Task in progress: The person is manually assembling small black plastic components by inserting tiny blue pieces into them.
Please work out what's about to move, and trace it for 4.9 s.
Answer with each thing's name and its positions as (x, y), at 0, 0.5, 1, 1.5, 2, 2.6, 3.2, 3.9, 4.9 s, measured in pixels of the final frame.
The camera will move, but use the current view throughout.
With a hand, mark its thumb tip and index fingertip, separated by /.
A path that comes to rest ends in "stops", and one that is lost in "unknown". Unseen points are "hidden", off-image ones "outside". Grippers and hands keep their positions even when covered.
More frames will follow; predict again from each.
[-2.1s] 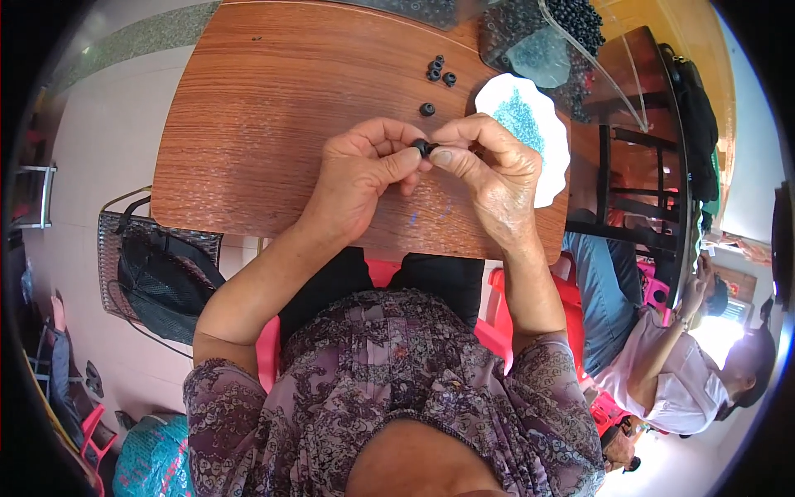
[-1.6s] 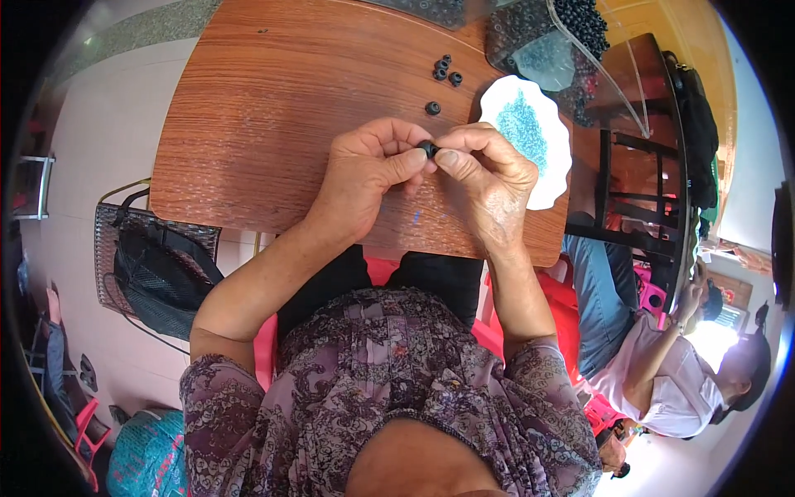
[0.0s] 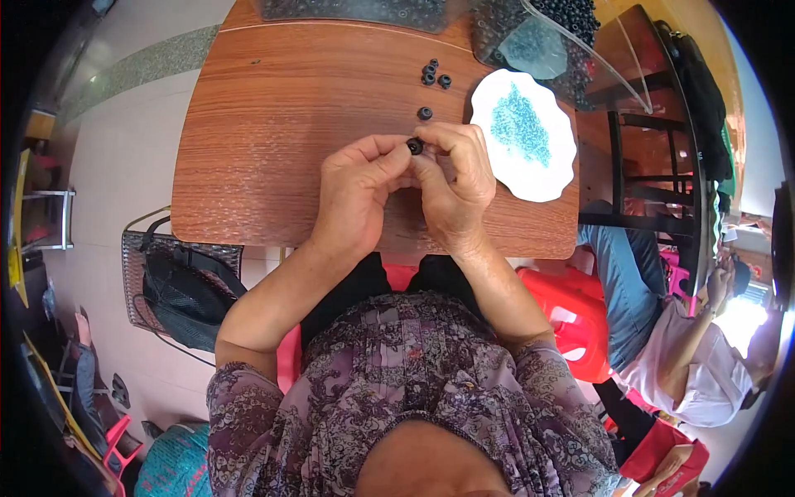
black round plastic cap: (415, 145) (425, 163) hidden hidden hidden hidden hidden hidden hidden
black round plastic cap: (445, 81) (445, 81) (445, 81) (445, 81) (447, 93) (450, 111) (453, 158) (440, 155) (421, 142)
left hand: (401, 145)/(416, 143) (414, 156)/(423, 155) outside (421, 66)/(429, 57) (439, 70)/(444, 72) (448, 129)/(454, 105) (447, 167)/(461, 149) (433, 162)/(447, 145) (416, 137)/(431, 147)
right hand: (421, 156)/(426, 139) (427, 166)/(431, 155) (468, 192)/(475, 172) (471, 192)/(476, 179) (465, 195)/(472, 181) (475, 183)/(477, 166) (462, 161)/(466, 145) (453, 162)/(458, 141) (451, 176)/(462, 162)

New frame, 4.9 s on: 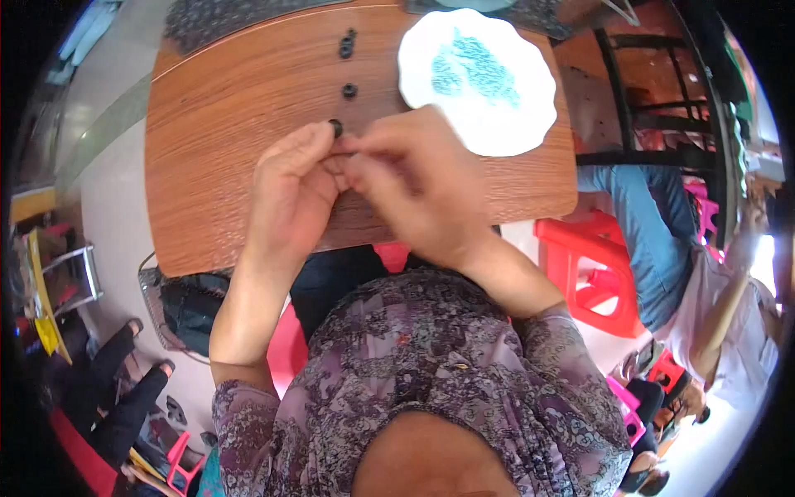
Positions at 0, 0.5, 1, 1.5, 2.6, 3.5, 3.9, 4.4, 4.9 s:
black round plastic cap: (334, 128) (333, 132) (342, 139) (343, 138) (398, 97) (355, 98) (333, 95) (308, 93) (307, 100)
tiny bluish metal spring: hidden hidden hidden hidden (433, 114) (375, 123) (354, 132) (322, 122) (322, 122)
tiny bluish metal spring: hidden hidden hidden hidden (437, 114) (385, 123) (379, 122) (366, 112) (353, 102)
left hand: (325, 126)/(347, 130) (315, 131)/(341, 134) (326, 135)/(349, 137) (329, 135)/(347, 140) (403, 104)/(399, 95) (365, 99)/(359, 92) (352, 111)/(353, 111) (317, 98)/(314, 94) (318, 101)/(319, 97)
right hand: (369, 157)/(369, 141) (468, 130)/(457, 119) (507, 117)/(495, 98) (495, 119)/(482, 101) (441, 123)/(438, 114) (396, 129)/(393, 118) (402, 127)/(389, 117) (389, 106)/(379, 104) (377, 118)/(367, 98)

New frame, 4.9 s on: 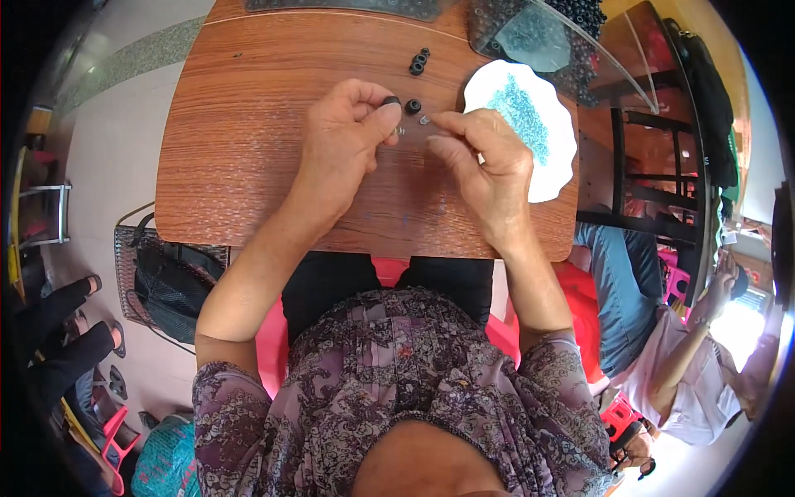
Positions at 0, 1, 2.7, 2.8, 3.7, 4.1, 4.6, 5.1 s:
black round plastic cap: (391, 102) (432, 141) (421, 119) (420, 122) (437, 143) (442, 146) (440, 146) (431, 141)
small black plastic plug: hidden (384, 149) (439, 142) (444, 140) (451, 144) (455, 146) (451, 146) hidden
tiny bluish metal spring: (400, 130) (439, 143) (422, 118) (422, 120) hidden hidden hidden hidden
left hand: (398, 107)/(394, 103) (431, 144)/(430, 130) (403, 116)/(429, 112) (405, 118)/(427, 114) (438, 150)/(438, 134) (436, 152)/(441, 132) (432, 148)/(440, 134) (423, 138)/(433, 136)
right hand: (441, 141)/(441, 120) (451, 146)/(452, 136) (437, 158)/(441, 144) (443, 155)/(448, 139) (456, 154)/(461, 136) (456, 155)/(463, 137) (452, 153)/(458, 138) (436, 152)/(444, 127)

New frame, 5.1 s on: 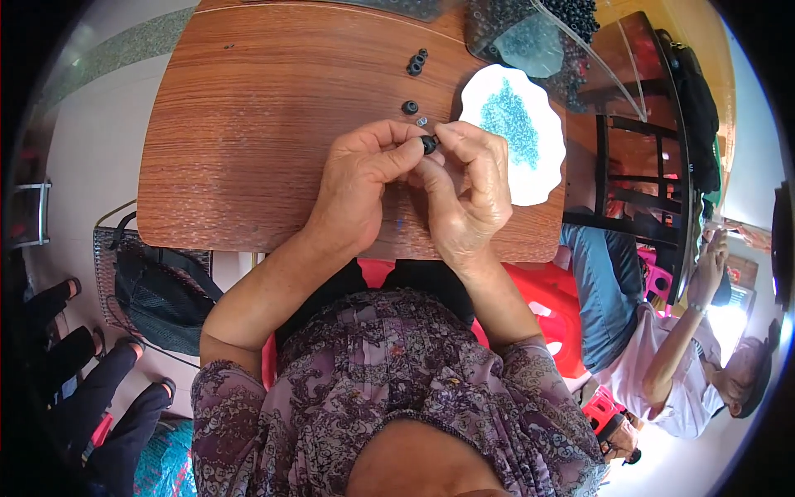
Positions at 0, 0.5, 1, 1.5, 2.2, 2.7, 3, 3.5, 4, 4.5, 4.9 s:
black round plastic cap: (427, 144) (428, 152) (430, 160) (433, 158) (439, 155) hidden hidden hidden hidden hidden hidden
black round plastic cap: (410, 107) (410, 107) (410, 107) (410, 107) (410, 107) (410, 107) (410, 107) (414, 109) (407, 126) (402, 149) (414, 150)
tiny bluish metal spring: (422, 122) (422, 122) (422, 122) (422, 122) (422, 122) (422, 122) (422, 122) (422, 122) (422, 122) (432, 130) (441, 137)
left hand: (420, 141)/(430, 140) (419, 144)/(433, 151) (414, 153)/(435, 158) (415, 149)/(434, 160) (420, 141)/(441, 156) (451, 56)/(444, 53) outside (396, 115)/(411, 103) (391, 117)/(399, 113) (385, 140)/(398, 126) (408, 146)/(414, 136)
right hand: (431, 155)/(442, 131) (424, 162)/(440, 139) (429, 163)/(447, 146) (433, 164)/(441, 149) (432, 167)/(443, 145) (443, 194)/(479, 146) (437, 192)/(446, 161) (435, 190)/(443, 170) (443, 166)/(447, 143) (424, 140)/(423, 135) (454, 140)/(453, 130)

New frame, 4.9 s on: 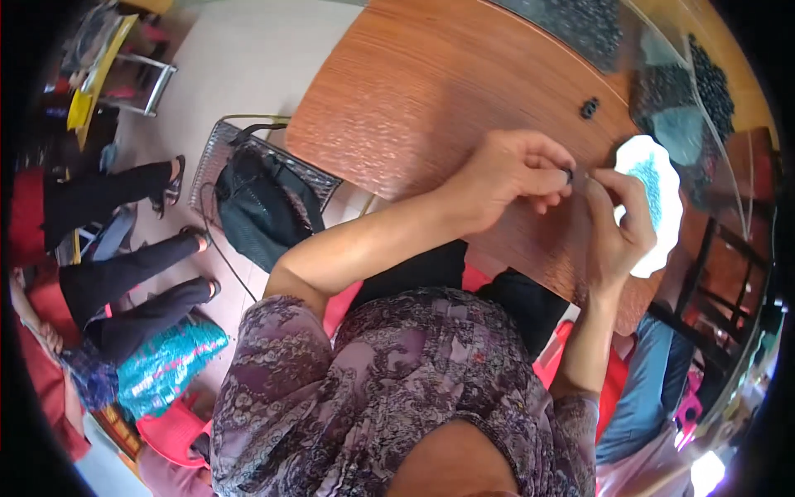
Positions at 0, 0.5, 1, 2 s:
tiny bluish metal spring: (586, 175) (572, 186) (564, 188) (549, 173)
left hand: (559, 172)/(565, 165) (549, 177)/(555, 170) (553, 190)/(558, 177) (540, 170)/(549, 169)
right hand: (595, 183)/(597, 174) (572, 198)/(582, 186) (567, 196)/(576, 184) (625, 223)/(630, 211)

